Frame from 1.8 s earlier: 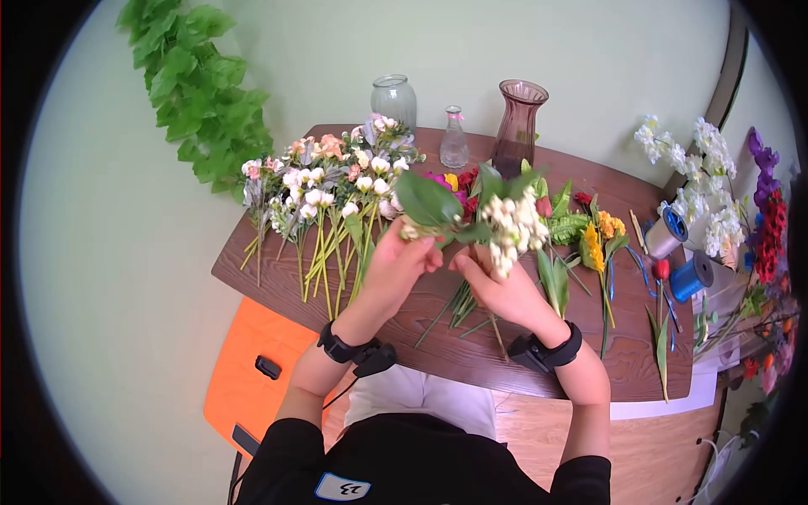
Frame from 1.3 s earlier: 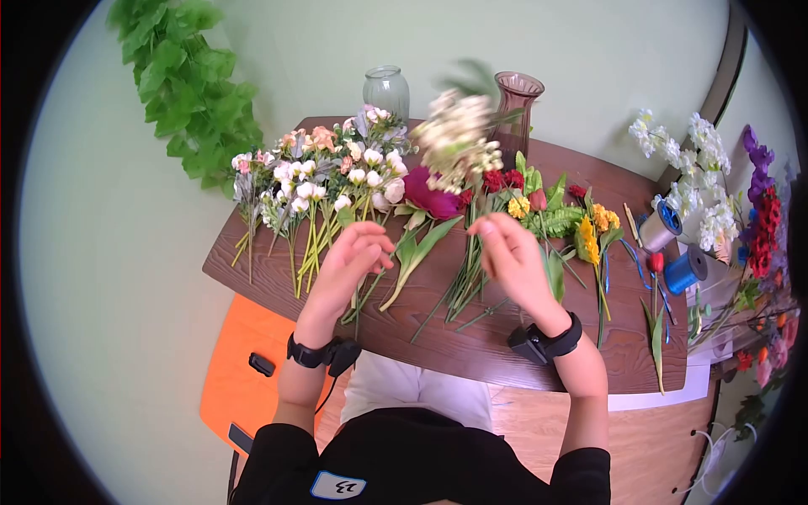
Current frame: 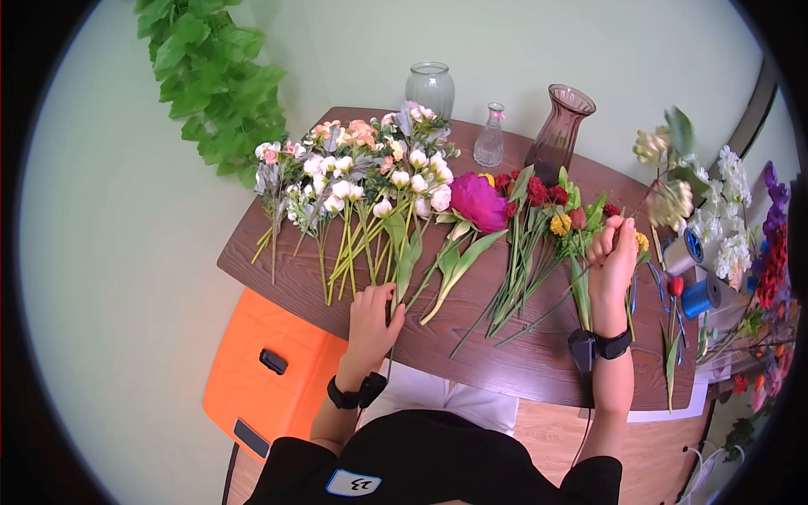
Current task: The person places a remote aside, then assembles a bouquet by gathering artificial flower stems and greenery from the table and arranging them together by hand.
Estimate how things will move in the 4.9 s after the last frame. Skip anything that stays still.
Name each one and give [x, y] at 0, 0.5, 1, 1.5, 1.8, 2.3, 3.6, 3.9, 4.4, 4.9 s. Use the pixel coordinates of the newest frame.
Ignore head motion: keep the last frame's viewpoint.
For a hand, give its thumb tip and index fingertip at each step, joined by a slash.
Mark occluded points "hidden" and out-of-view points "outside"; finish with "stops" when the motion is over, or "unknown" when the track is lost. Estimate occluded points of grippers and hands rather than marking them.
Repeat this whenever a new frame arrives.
white berry sprig with leaves: [668, 181] [682, 239] [700, 216] [667, 160] [676, 192] [654, 211] [648, 255] [646, 276] [648, 286] [648, 286]
peach rose bouquet: [359, 138] [359, 138] [359, 138] [359, 138] [359, 138] [359, 138] [385, 69] [396, 75] [397, 71] [381, 50]
right hand: [632, 219]/[613, 223] [661, 233]/[645, 232] [642, 215]/[628, 233] [658, 219]/[638, 221] [647, 215]/[630, 213] [638, 231]/[627, 231] [605, 274]/[603, 267] [600, 283]/[596, 292] [407, 333]/[395, 324] [345, 337]/[339, 327]

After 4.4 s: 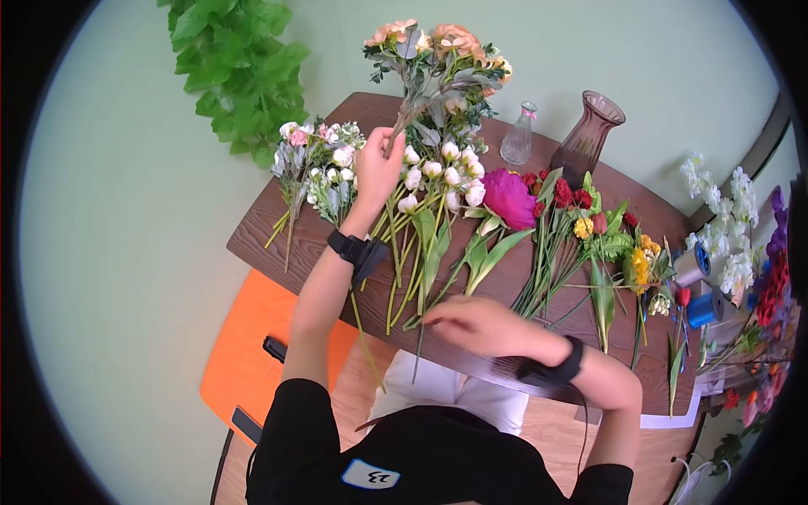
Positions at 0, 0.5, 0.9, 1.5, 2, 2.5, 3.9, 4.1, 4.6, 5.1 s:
peach rose bouquet: [436, 61] [423, 37] [378, 14] [504, 81] [580, 233] [566, 240] [668, 214] [636, 196] [615, 193] [602, 173]
pale pink peony bud stem: hidden hidden [353, 233] [625, 202] [622, 281] [616, 288] hidden [667, 220] [680, 209] [676, 198]
pale pink peony bud stem: hidden hidden hidden hidden hidden [404, 161] [404, 161] [401, 160] [394, 130] [394, 147]
left hand: [402, 137]/[398, 139] [385, 122]/[385, 123] [333, 124]/[341, 126] [480, 208]/[478, 192] [558, 318]/[552, 282] [554, 331]/[554, 287] [404, 220]/[397, 219] [393, 227]/[377, 226] [380, 200]/[371, 207] [384, 209]/[372, 214]
right hand: [444, 330]/[430, 320] [368, 330]/[361, 319] [371, 311]/[365, 300] [599, 279]/[606, 271] [589, 309]/[592, 290] [580, 316]/[577, 298] [659, 278]/[641, 285] [639, 268]/[633, 269] [619, 264]/[628, 256] [615, 238]/[619, 230]

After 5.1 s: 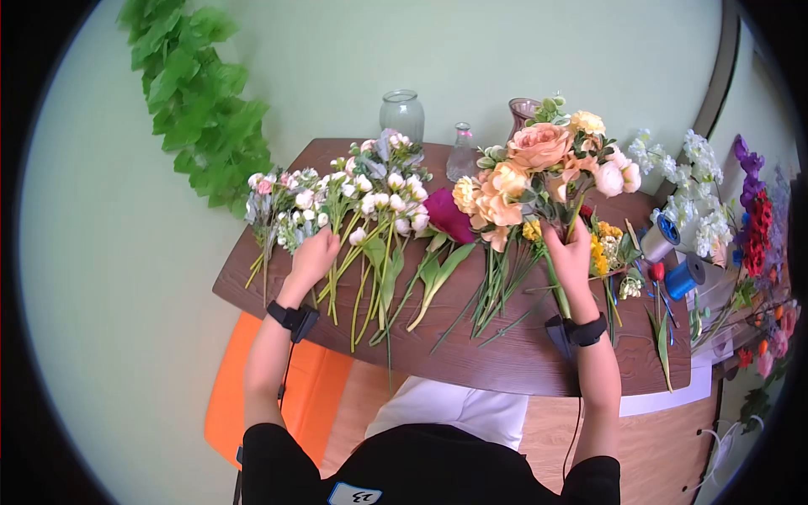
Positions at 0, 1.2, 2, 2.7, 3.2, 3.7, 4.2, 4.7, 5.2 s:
peach rose bouquet: [533, 170] [564, 159] [523, 187] [517, 175] [509, 199] [486, 201] [506, 233] [510, 241] [525, 222]
pale pink peony bud stem: [615, 175] [626, 220] [615, 218] [614, 213] [586, 234] [612, 273] [576, 257] hidden hidden
pale pink peony bud stem: [345, 184] [518, 180] [512, 236] [516, 218] [521, 238] [508, 237] hidden hidden hidden
left hand: [339, 239]/[330, 245] [540, 232]/[530, 219] [518, 241]/[515, 219] [525, 218]/[529, 213] [514, 221]/[519, 218] [502, 227]/[509, 226] [522, 227]/[525, 230] [505, 237]/[508, 242] [503, 224]/[506, 232]
right hand: [547, 225]/[550, 217] [548, 217]/[544, 210] [529, 236]/[520, 246] [549, 220]/[537, 231] [521, 249]/[512, 229] [550, 228]/[531, 246] [510, 264]/[510, 251] unknown

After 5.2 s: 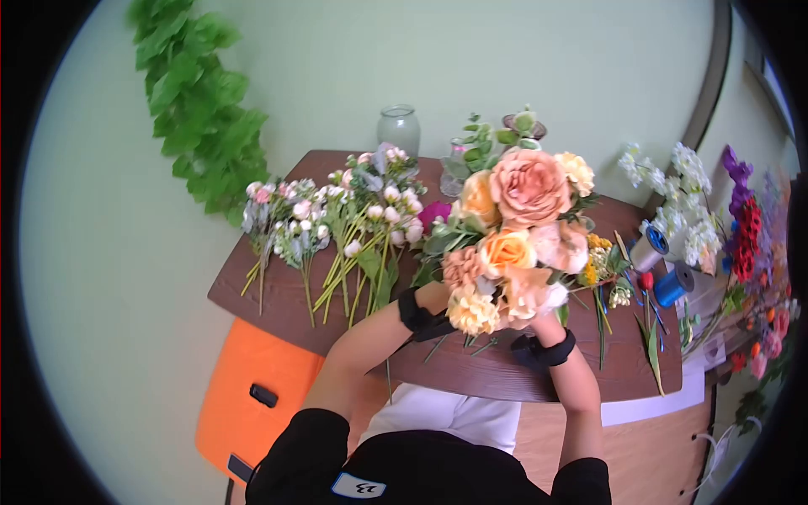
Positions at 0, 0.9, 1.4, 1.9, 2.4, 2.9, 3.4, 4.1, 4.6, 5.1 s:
peach rose bouquet: [518, 234] [276, 149] [230, 202] [276, 219] [339, 226] [324, 233] [336, 234] [346, 234] [324, 237] [223, 225]
single pale pink flower on long leafy stem: [413, 231] [413, 231] [416, 231] [408, 179] [435, 228] [388, 190] [409, 217] [414, 211] [330, 190] [276, 178]
left hand: [497, 235]/[500, 243] [332, 179]/[334, 195] [271, 220]/[274, 236] [303, 226]/[317, 226] [332, 229]/[345, 228] [325, 224]/[335, 222] [328, 220]/[333, 215] [334, 211]/[332, 205] [324, 204]/[317, 198] [266, 223]/[268, 233]
right hand: [496, 292]/[493, 266] [384, 267]/[382, 267] [370, 300]/[389, 298] [381, 247]/[384, 260] [380, 264]/[378, 249] [359, 270]/[360, 234] [374, 244]/[361, 225] [365, 262]/[359, 216] [353, 265]/[349, 189] [392, 233]/[388, 227]

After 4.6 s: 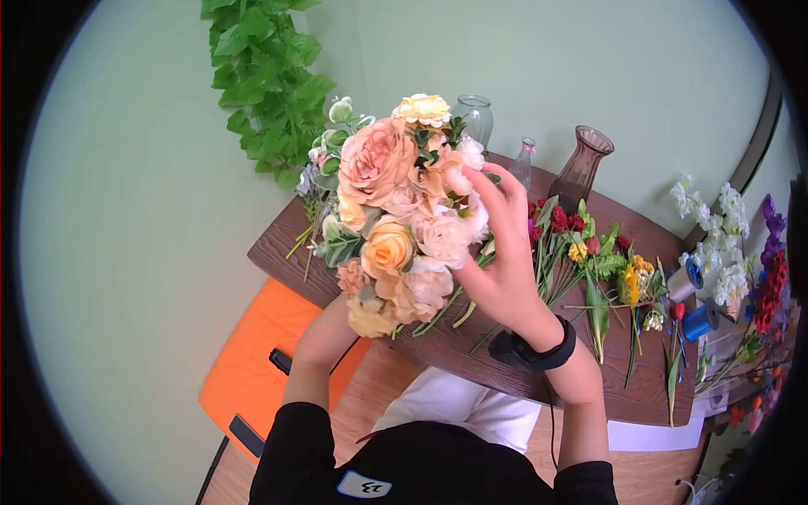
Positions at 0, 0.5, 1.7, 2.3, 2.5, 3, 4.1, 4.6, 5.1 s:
peach rose bouquet: [398, 212] [289, 183] [359, 182] [390, 208] [393, 218] [387, 217] [448, 200] [418, 184] [294, 156]
single pale pink flower on long leafy stem: [405, 164] [349, 146] hidden hidden hidden hidden hidden hidden hidden
pale pink peony bud stem: hidden [459, 201] [452, 153] [463, 210] [466, 220] [456, 230] hidden hidden hidden
left hand: [403, 179]/[398, 172] [337, 188]/[337, 198] [371, 216]/[374, 200] [380, 221]/[382, 207] [392, 203]/[394, 190] [375, 220]/[378, 208] [415, 200]/[414, 192] [386, 207]/[387, 200] [330, 184]/[334, 193]
right hand: [456, 244]/[474, 167] [469, 219]/[463, 213] [422, 209]/[419, 207] [421, 245]/[415, 229] [422, 245]/[418, 228] [421, 264]/[413, 237] [435, 273]/[431, 258] [423, 247]/[415, 224] [443, 221]/[440, 211]

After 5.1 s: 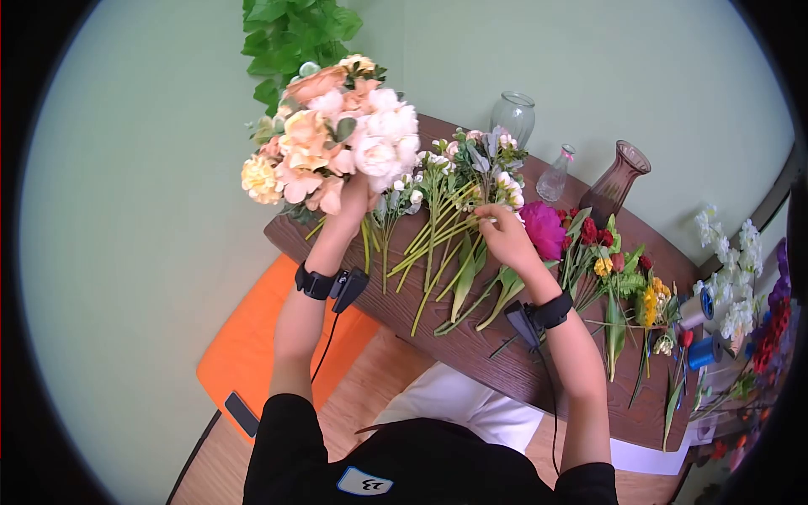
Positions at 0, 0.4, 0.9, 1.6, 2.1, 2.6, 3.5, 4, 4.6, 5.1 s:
peach rose bouquet: [332, 133] [322, 142] [328, 144] [339, 146] [345, 146] [361, 144] [372, 150] [414, 188] [432, 212] [449, 225]
pale pink peony bud stem: [510, 189] [511, 190] [509, 186] [513, 187] [530, 169] [544, 182] [584, 165] [536, 202] [561, 211] [546, 179]
left hand: [369, 168]/[372, 178] [359, 172]/[362, 185] [363, 178]/[366, 188] [371, 180]/[376, 184] [373, 182]/[383, 185] [390, 182]/[399, 186] [400, 189]/[398, 181] [401, 222]/[400, 203] [402, 233]/[402, 216] [399, 241]/[399, 225]
right hand: [482, 221]/[479, 210] [488, 227]/[491, 216] [495, 216]/[502, 214] [491, 218]/[496, 217] [510, 200]/[512, 210] [525, 194]/[519, 200] [544, 189]/[540, 181] [472, 230]/[482, 199] [480, 241]/[491, 204] [494, 229]/[490, 205]

